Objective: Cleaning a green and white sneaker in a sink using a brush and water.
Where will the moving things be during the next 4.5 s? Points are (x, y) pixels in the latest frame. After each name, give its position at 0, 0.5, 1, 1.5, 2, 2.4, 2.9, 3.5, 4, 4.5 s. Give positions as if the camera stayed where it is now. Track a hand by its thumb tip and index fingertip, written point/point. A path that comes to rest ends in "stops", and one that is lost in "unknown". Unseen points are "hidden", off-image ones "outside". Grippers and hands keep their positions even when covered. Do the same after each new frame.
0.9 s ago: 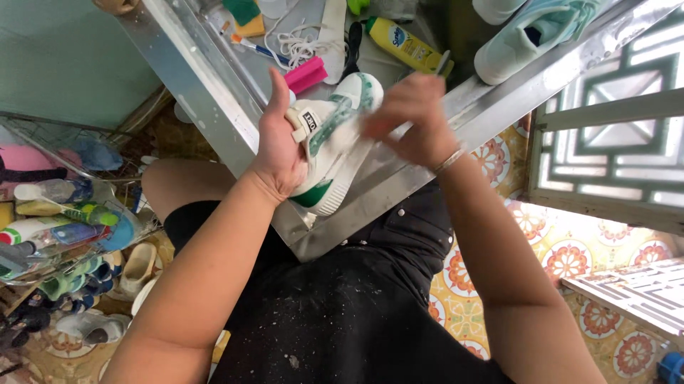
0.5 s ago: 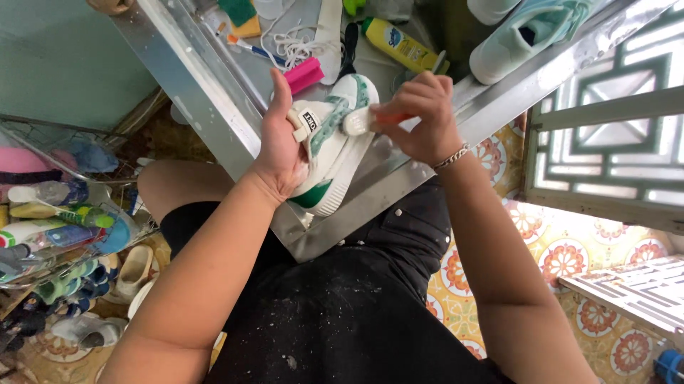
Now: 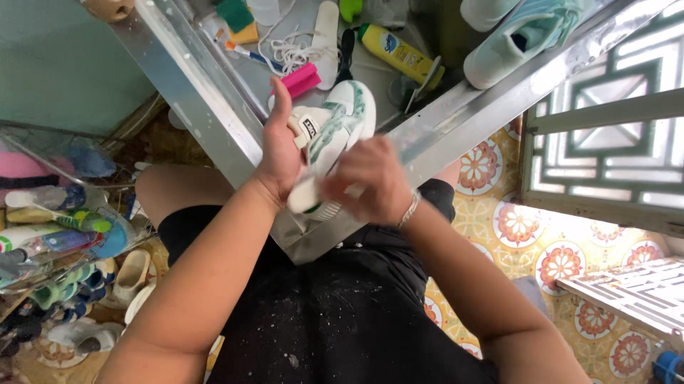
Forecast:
green and white sneaker: (333, 139) (330, 144) (325, 132) (307, 140) (314, 118) (347, 110) (341, 121) (329, 119) (316, 123) (323, 146)
orange-handled white brush: (323, 192) (363, 135) (313, 204) (356, 164) (376, 153) (365, 161) (404, 135) (334, 183) (372, 144) (383, 168)
left hand: (270, 78)/(334, 82) (263, 82)/(344, 94) (247, 83)/(338, 94) (319, 213)/(296, 175) (345, 188)/(338, 122) (318, 126)/(335, 114) (303, 136)/(326, 128) (283, 139)/(316, 133) (290, 142)/(310, 129) (354, 206)/(351, 184)
right hand: (336, 183)/(334, 181) (357, 155)/(359, 147) (335, 194)/(339, 192) (352, 169)/(361, 159) (363, 163)/(374, 157) (367, 163)/(380, 170) (389, 145)/(400, 147) (346, 175)/(355, 170) (365, 156)/(374, 155) (375, 175)/(387, 164)

